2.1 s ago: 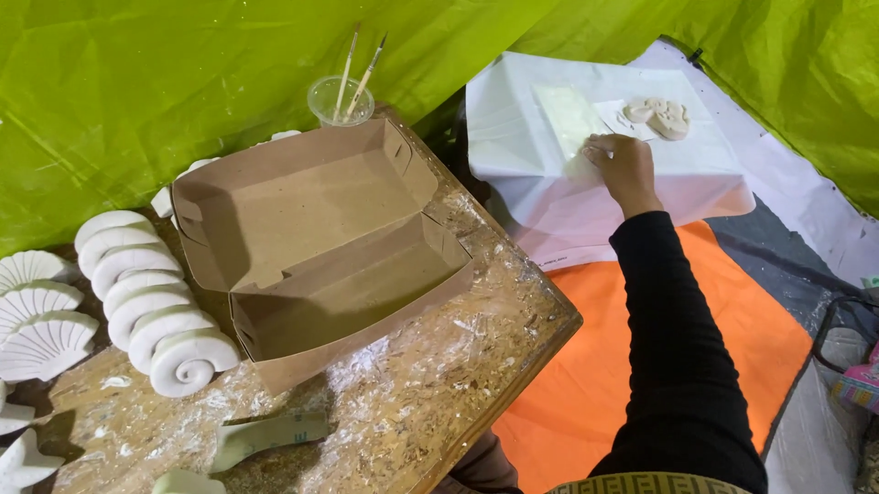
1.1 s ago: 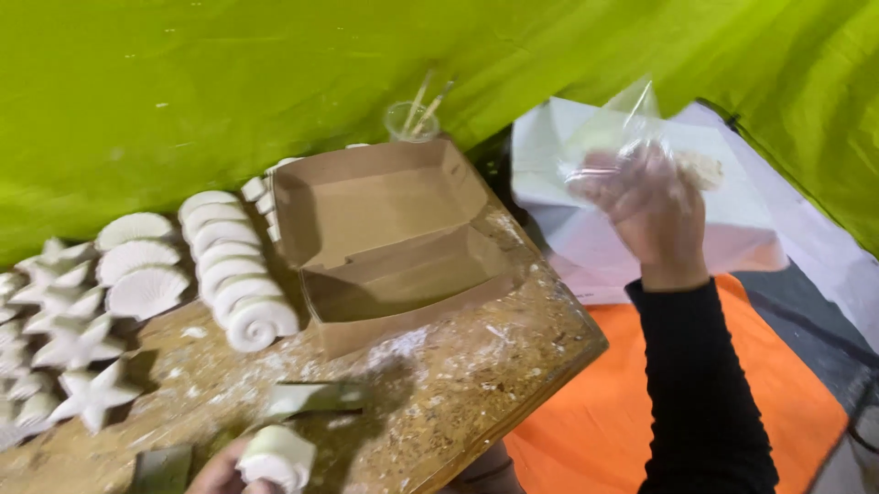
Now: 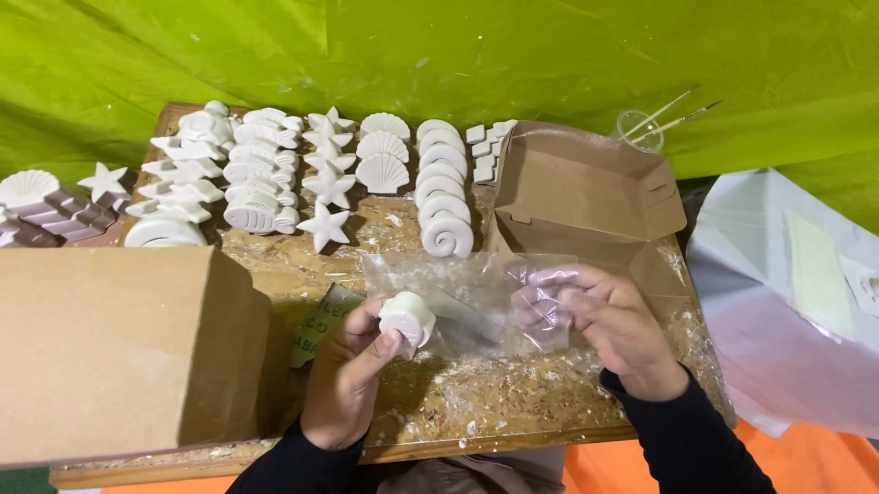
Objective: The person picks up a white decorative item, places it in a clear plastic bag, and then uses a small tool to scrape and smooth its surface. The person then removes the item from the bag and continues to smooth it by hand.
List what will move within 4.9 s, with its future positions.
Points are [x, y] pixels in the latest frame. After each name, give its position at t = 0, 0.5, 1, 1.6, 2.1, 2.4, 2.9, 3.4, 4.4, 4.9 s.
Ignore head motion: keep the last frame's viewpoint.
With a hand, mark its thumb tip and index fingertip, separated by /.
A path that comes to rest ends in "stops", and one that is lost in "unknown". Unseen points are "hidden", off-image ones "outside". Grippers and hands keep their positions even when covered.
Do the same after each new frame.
white plaster fish: [407, 321] [489, 365] [443, 277] [488, 256] [559, 307] [551, 309] [539, 303] [538, 318] [504, 337] [501, 285]
clear plastic bag: [474, 299] [495, 315] [454, 279] [443, 307] [467, 288] [472, 294] [460, 302] [470, 307] [453, 321] [478, 341]
left hand: [395, 333]/[410, 312] [493, 387]/[495, 350] [443, 293]/[436, 268] [425, 289]/[433, 265] [440, 300]/[415, 297] [438, 306]/[416, 303] [453, 310]/[434, 248] [437, 315]/[476, 290] [446, 283]/[427, 299] [462, 308]/[463, 306]
right hand: [557, 297]/[531, 281] [504, 303]/[497, 306] [479, 307]/[481, 266] [514, 241]/[502, 197] [543, 323]/[498, 216] [525, 322]/[481, 239] [511, 311]/[490, 285] [502, 332]/[492, 296] [483, 353]/[462, 314] [504, 300]/[513, 243]

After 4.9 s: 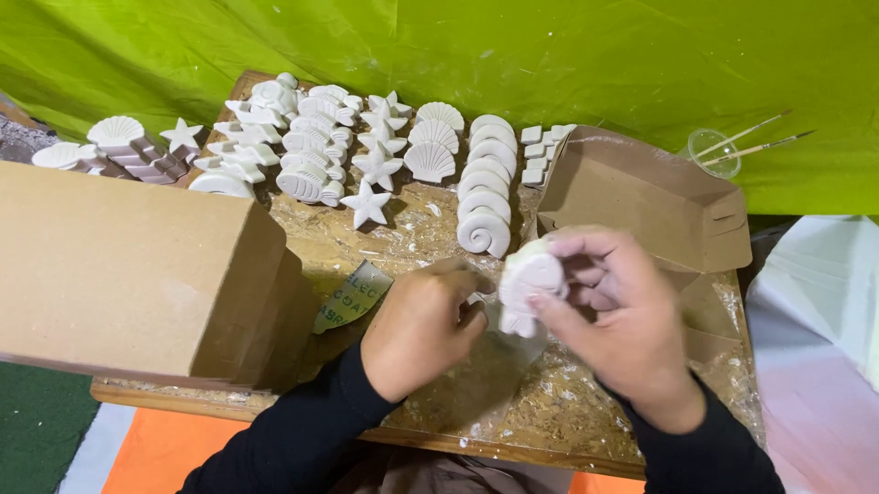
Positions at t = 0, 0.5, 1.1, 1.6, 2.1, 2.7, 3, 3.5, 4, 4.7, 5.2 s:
white plaster fish: [530, 288] [501, 296] [532, 289] [565, 282] [608, 312] [567, 354] [540, 331] [512, 307] [507, 296] [479, 303] [444, 301]
clear plastic bag: [497, 343] [493, 347] [510, 345] [565, 302] [621, 314] [640, 315] [660, 331] [618, 283] [603, 273] [568, 288] [535, 283]
left hand: [487, 307]/[488, 305] [476, 311]/[490, 286] [502, 302]/[503, 312] [600, 267]/[624, 247] [637, 280]/[701, 237] [712, 334]/[714, 257] [654, 353]/[728, 283] [467, 302]/[467, 287] [464, 304]/[467, 297] [456, 307]/[458, 274] [427, 277]/[424, 244]
right hand: [531, 305]/[550, 247] [495, 322]/[492, 288] [526, 317]/[506, 299] [598, 271]/[589, 285] [672, 265]/[665, 263] [611, 388]/[599, 298] [523, 357]/[520, 323] [517, 318]/[519, 292] [519, 315]/[515, 281] [543, 322]/[539, 301] [540, 311]/[542, 294]

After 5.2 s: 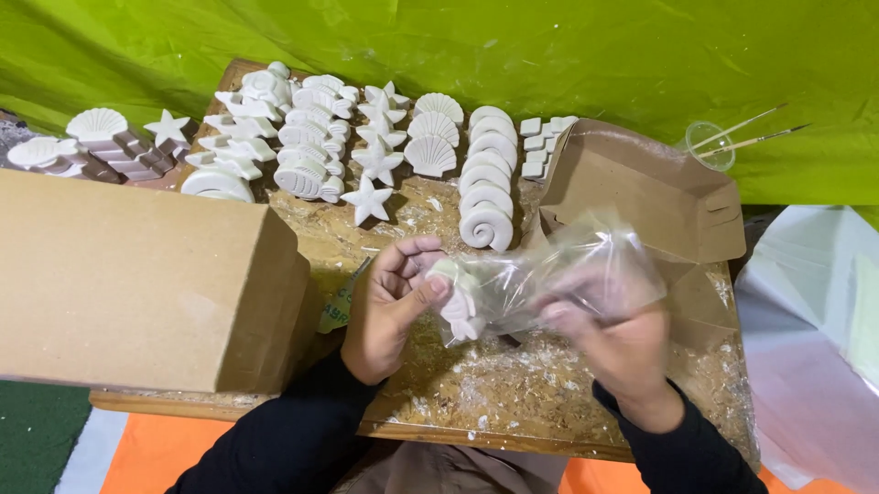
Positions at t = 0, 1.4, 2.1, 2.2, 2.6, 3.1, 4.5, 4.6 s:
white plaster fish: [457, 299] [440, 294] hidden hidden hidden hidden [443, 279] [441, 276]
clear plastic bag: [549, 281] [535, 277] [560, 321] [572, 323] hidden hidden [481, 201] [476, 193]
left hand: [441, 276]/[435, 242] [451, 294]/[430, 256] [490, 290]/[550, 166] [493, 282]/[563, 150] [516, 294]/[618, 153] [528, 290]/[667, 137] [426, 283]/[407, 245] [424, 281]/[402, 245]
right hand: [557, 310]/[558, 292] [628, 229]/[659, 185] [645, 319]/[627, 287] [636, 357]/[605, 338] [566, 355]/[546, 330] [565, 340]/[579, 360] [502, 309]/[505, 292] [476, 328]/[488, 318]

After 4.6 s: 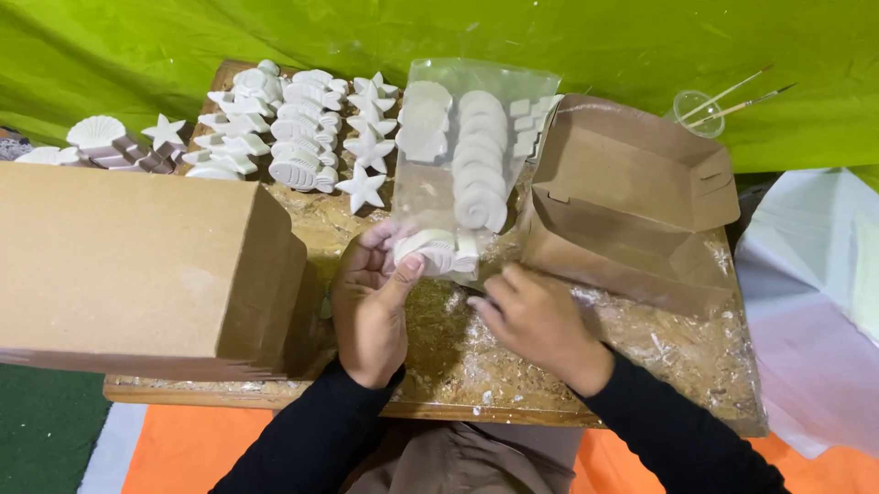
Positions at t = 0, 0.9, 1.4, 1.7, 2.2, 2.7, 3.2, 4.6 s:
white plaster fish: [435, 251] [463, 267] [478, 271] [495, 282] [531, 285] [579, 301] [620, 347] [632, 330]
clear plastic bag: [464, 167] [505, 187] [504, 181] [533, 198] [579, 211] [633, 244] [685, 306] [618, 386]
open brown cardboard clamshell box: [629, 203] [629, 203] [655, 207] [672, 218] [706, 206] stops
folded sandpaper strip: [474, 288] [521, 285] hidden hidden hidden [482, 266] stops
left hand: [418, 256]/[396, 223] [437, 271]/[421, 240] [458, 277]/[437, 241] [481, 286]/[460, 246] [519, 287]/[502, 252] [576, 299]/[565, 267] [620, 353]/[613, 319] [584, 417]/[610, 399]
right hand: [476, 305]/[486, 295] [519, 325]/[528, 320] [646, 288]/[661, 241] [649, 312]/[662, 310] [676, 289]/[667, 311] [679, 293]/[680, 285] [672, 334]/[664, 334] [623, 431]/[618, 419]

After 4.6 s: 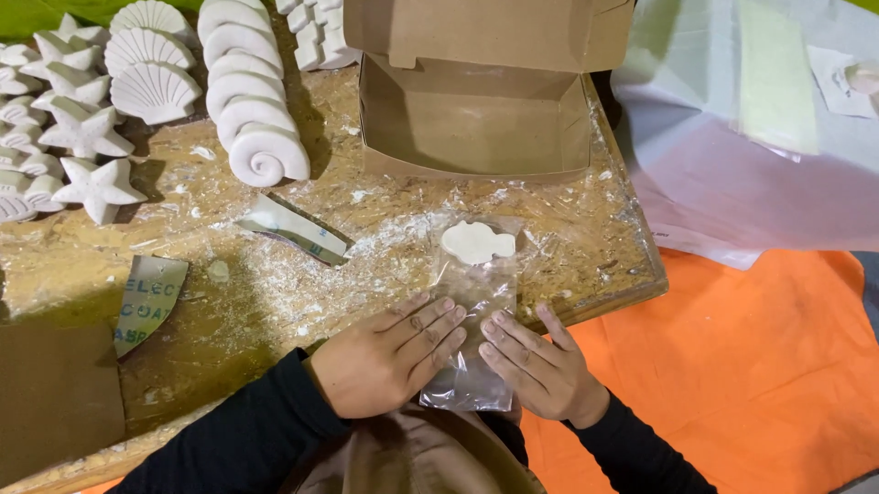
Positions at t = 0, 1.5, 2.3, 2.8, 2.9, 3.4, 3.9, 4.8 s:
clear plastic bag: [474, 313] [476, 304] [474, 278] [475, 273] [476, 272] [477, 254] [481, 243] [483, 247]
left hand: [439, 365]/[463, 334] [453, 387]/[467, 360] [412, 316]/[445, 300] [460, 326]/[449, 321] [458, 322]/[454, 316] [446, 270]/[451, 272] [448, 217]/[436, 211] [475, 267]/[460, 231]
right hand: [491, 358]/[482, 349] [504, 366]/[475, 353] [507, 302]/[502, 300] [486, 340]/[492, 291] [488, 338]/[493, 288] [519, 277]/[520, 278] [514, 227]/[513, 237] [504, 264]/[497, 222]

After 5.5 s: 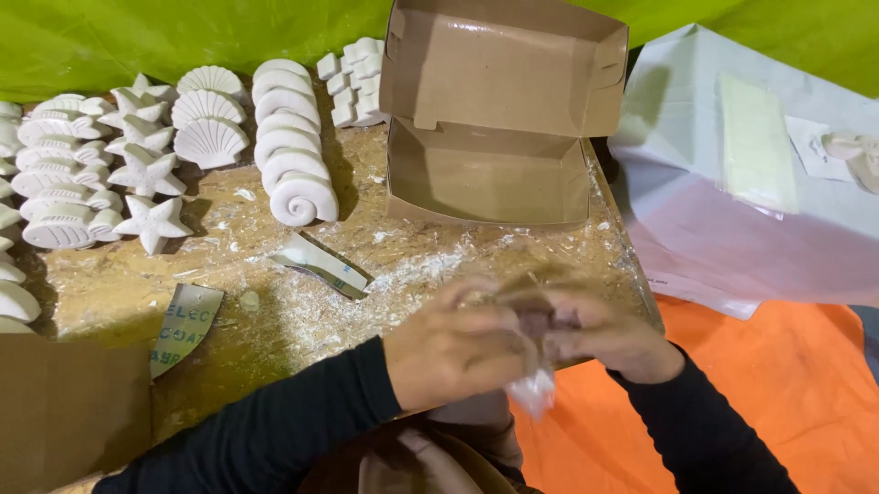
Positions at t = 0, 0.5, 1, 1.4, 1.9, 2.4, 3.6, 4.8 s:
white plaster fish: [530, 360] [495, 218] [431, 173] [431, 182] [407, 179] [398, 179] hidden [321, 188]
clear plastic bag: [530, 364] [488, 227] [431, 179] [427, 188] [403, 188] [398, 189] hidden [325, 194]
open brown cardboard clamshell box: [497, 123] [497, 123] [497, 119] [497, 122] [494, 125] [486, 123] [467, 126] [467, 126]
folded sandpaper strip: [323, 265] [323, 265] [323, 265] [323, 265] [323, 265] [323, 265] [323, 265] [305, 246]
white plaster seahorse: hidden hidden hidden hidden hidden hidden [234, 166] [216, 310]
left hand: [522, 344]/[528, 361] [400, 229]/[422, 178] [399, 204]/[394, 166] [399, 207]/[393, 169] [398, 211]/[391, 170] [396, 215]/[391, 173] [206, 356]/[158, 282] [192, 283]/[212, 293]
right hand: [545, 347]/[500, 297] [499, 227]/[501, 161] [426, 171]/[465, 130] [438, 189]/[460, 148] [421, 187]/[432, 157] [443, 185]/[435, 173] [236, 178]/[248, 167] [287, 281]/[269, 251]

